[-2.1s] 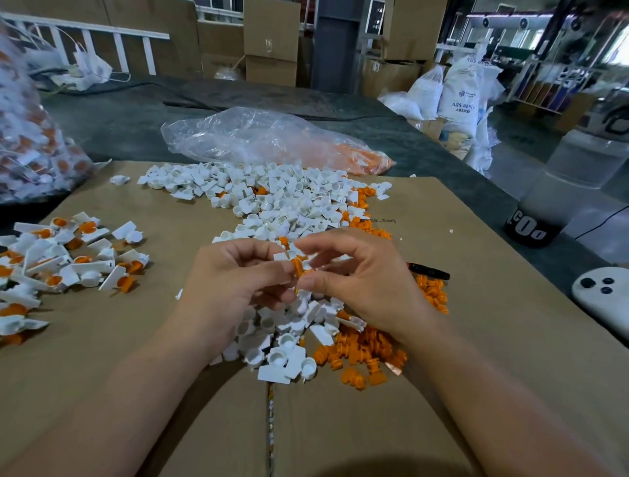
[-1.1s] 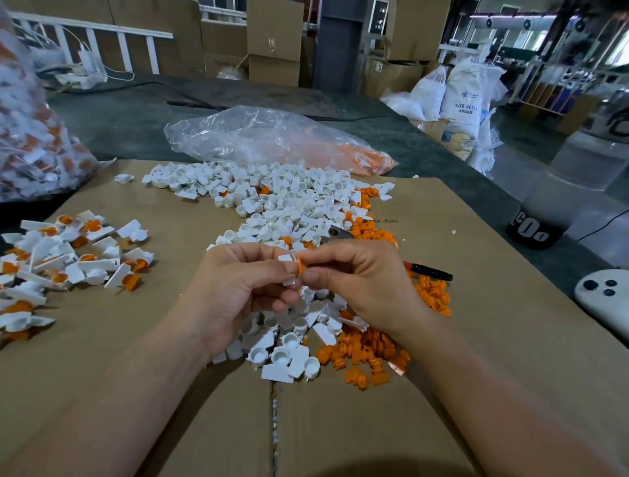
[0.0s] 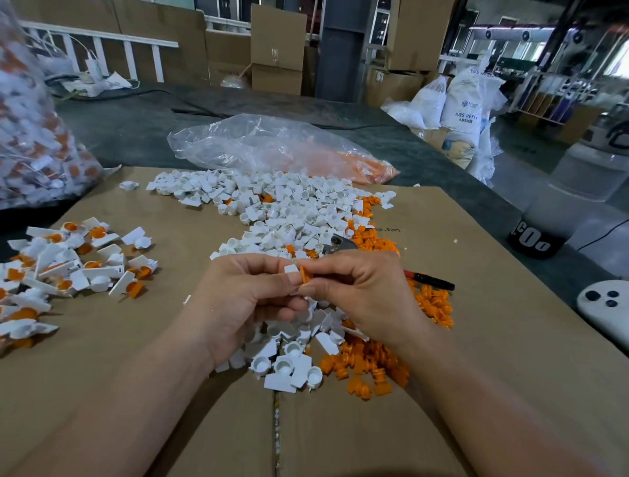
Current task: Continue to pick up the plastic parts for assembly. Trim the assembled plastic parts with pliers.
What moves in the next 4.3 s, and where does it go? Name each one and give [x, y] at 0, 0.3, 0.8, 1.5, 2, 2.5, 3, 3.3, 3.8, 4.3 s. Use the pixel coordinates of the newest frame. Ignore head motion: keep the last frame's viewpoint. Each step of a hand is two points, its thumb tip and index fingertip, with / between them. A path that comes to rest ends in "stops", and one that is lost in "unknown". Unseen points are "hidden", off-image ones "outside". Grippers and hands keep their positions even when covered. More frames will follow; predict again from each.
red-handled pliers wrapped with tape: [407, 274] [407, 274] [407, 274] [368, 281] [369, 276] [371, 241] [345, 266] [337, 274] [333, 276] [332, 277]
white plastic part with orange insert: [298, 274] [298, 273] [298, 275] [281, 259] [277, 259] [269, 246] [265, 244] stops
left hand: [303, 286]/[307, 284] [301, 284]/[302, 282] [300, 282]/[299, 280] [286, 269]/[284, 264] [282, 268]/[280, 262] [273, 251]/[273, 249] [268, 246]/[266, 249] stops
right hand: [300, 285]/[297, 248] [300, 283]/[295, 245] [297, 288]/[292, 243] [351, 310]/[375, 252] [364, 289]/[373, 261] [374, 258]/[359, 231] [347, 276]/[331, 240] [334, 285]/[320, 246] [333, 292]/[325, 275] [331, 294]/[328, 287]

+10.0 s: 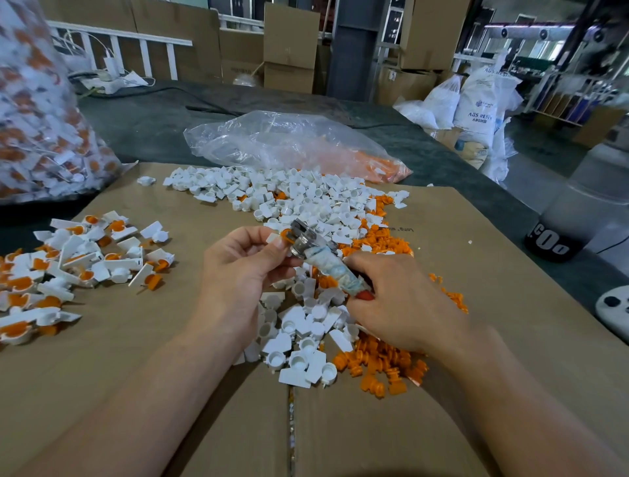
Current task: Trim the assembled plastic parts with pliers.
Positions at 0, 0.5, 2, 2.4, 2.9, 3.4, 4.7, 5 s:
red-handled pliers wrapped with tape: [344, 275] [344, 277] [364, 269] [349, 278] [344, 276] [335, 280] stops
white plastic part with orange insert: [281, 237] [281, 237] [286, 239] [284, 239] [282, 242] [276, 246] stops
left hand: [289, 242]/[284, 241] [286, 241]/[283, 241] [291, 242]/[286, 244] [289, 245]/[287, 245] [289, 244]/[286, 247] [282, 248]/[283, 248] stops
right hand: [342, 293]/[341, 287] [340, 293]/[341, 287] [359, 294]/[338, 261] [347, 302]/[343, 299] [343, 299]/[356, 300] [334, 296]/[340, 298] [329, 294]/[338, 296] [332, 293]/[345, 298]

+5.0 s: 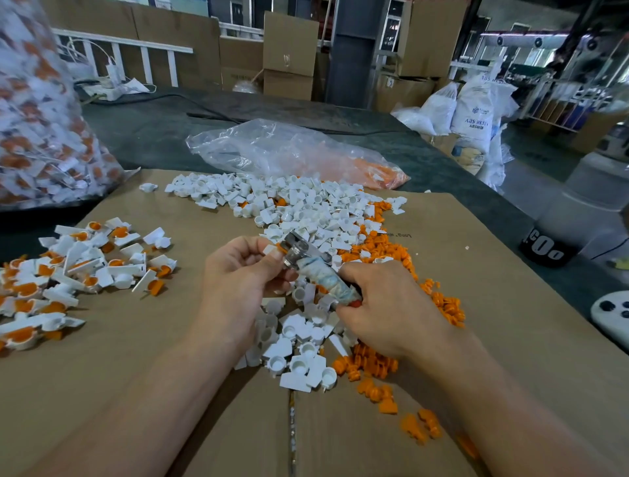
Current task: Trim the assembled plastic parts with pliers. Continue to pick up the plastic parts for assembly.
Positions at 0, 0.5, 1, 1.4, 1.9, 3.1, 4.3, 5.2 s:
red-handled pliers wrapped with tape: [333, 282] [343, 276] [356, 269] [377, 266] [378, 270] [384, 268] [397, 265] [397, 265]
white plastic part with orange insert: [275, 250] [283, 249] [272, 238] [195, 226] hidden [175, 265] stops
left hand: [282, 252]/[280, 253] [287, 251]/[287, 251] [273, 240]/[271, 238] [195, 225]/[192, 224] [219, 232]/[205, 207] [300, 261]/[305, 255] [307, 268]/[314, 254] [309, 272]/[300, 254]
right hand: [333, 297]/[346, 302] [335, 295]/[343, 282] [349, 286]/[351, 261] [355, 278]/[373, 248] [352, 285]/[377, 250] [358, 281]/[385, 248] [347, 315]/[333, 282] [348, 342]/[334, 327]

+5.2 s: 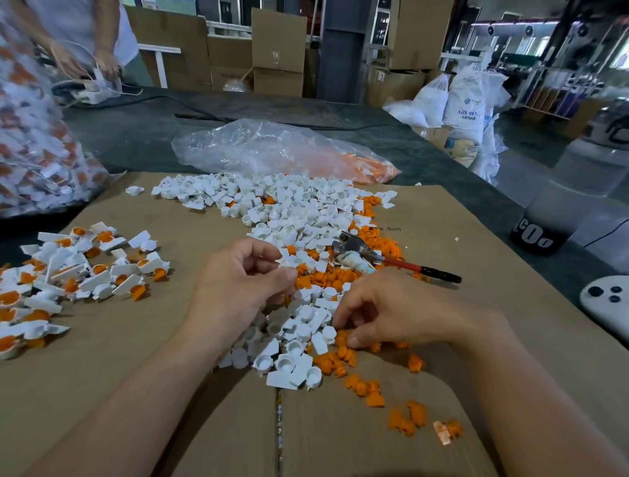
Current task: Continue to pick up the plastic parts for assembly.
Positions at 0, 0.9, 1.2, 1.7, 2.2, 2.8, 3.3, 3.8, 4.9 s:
white plastic part: [286, 268] [296, 278] [301, 282] [306, 289] [305, 288] [301, 286] [309, 283] [294, 277] [297, 282]
orange plastic insert: [344, 338] [315, 280] [312, 288] [316, 293] [313, 293] [308, 291] [316, 290] [306, 282] [307, 286]
left hand: [294, 270]/[284, 253] [315, 304]/[316, 261] [318, 308]/[319, 262] [328, 310]/[330, 279] [308, 306]/[322, 276] [311, 306]/[314, 288] [311, 290]/[309, 289] [303, 289]/[302, 285] [307, 299]/[302, 292]
right hand: [336, 339]/[322, 324] [316, 284]/[308, 268] [314, 287]/[308, 284] [316, 293]/[308, 288] [310, 298]/[302, 292] [300, 306]/[309, 277] [303, 303]/[307, 279] [300, 296]/[288, 252] [304, 290]/[295, 272]

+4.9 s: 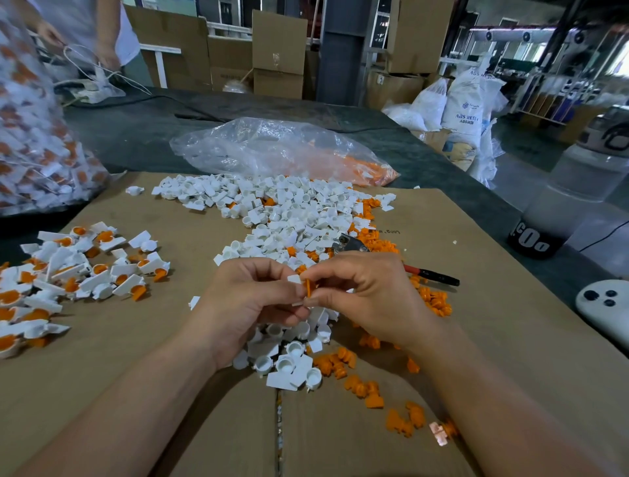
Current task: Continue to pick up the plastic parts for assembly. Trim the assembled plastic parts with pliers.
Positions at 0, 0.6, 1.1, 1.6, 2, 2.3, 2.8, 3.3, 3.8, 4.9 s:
red-handled pliers wrapped with tape: [375, 263] [375, 263] [375, 263] [375, 263] [375, 263] [374, 275] [375, 272] [364, 246] [341, 265] [323, 273]
white plastic part: [298, 283] [299, 284] [299, 284] [299, 284] [298, 287] [289, 276] [286, 271] [273, 256] [264, 248] [258, 251]
orange plastic insert: [308, 287] [308, 286] [308, 285] [309, 285] [306, 289] [296, 272] [293, 266] [281, 253] [271, 244] [265, 247]
left hand: [308, 300]/[303, 293] [309, 301]/[306, 289] [306, 297]/[303, 292] [308, 298]/[304, 291] [308, 304]/[304, 295] [297, 286]/[290, 279] [294, 278]/[288, 271] [283, 262]/[278, 255] [273, 255]/[266, 248] [267, 251]/[262, 252]
right hand: [305, 292]/[296, 273] [306, 291]/[297, 271] [307, 290]/[296, 265] [307, 290]/[296, 264] [308, 293]/[299, 271] [338, 258]/[338, 236] [375, 308]/[386, 257] [371, 263]/[357, 227] [346, 283]/[332, 235] [329, 293]/[342, 296]

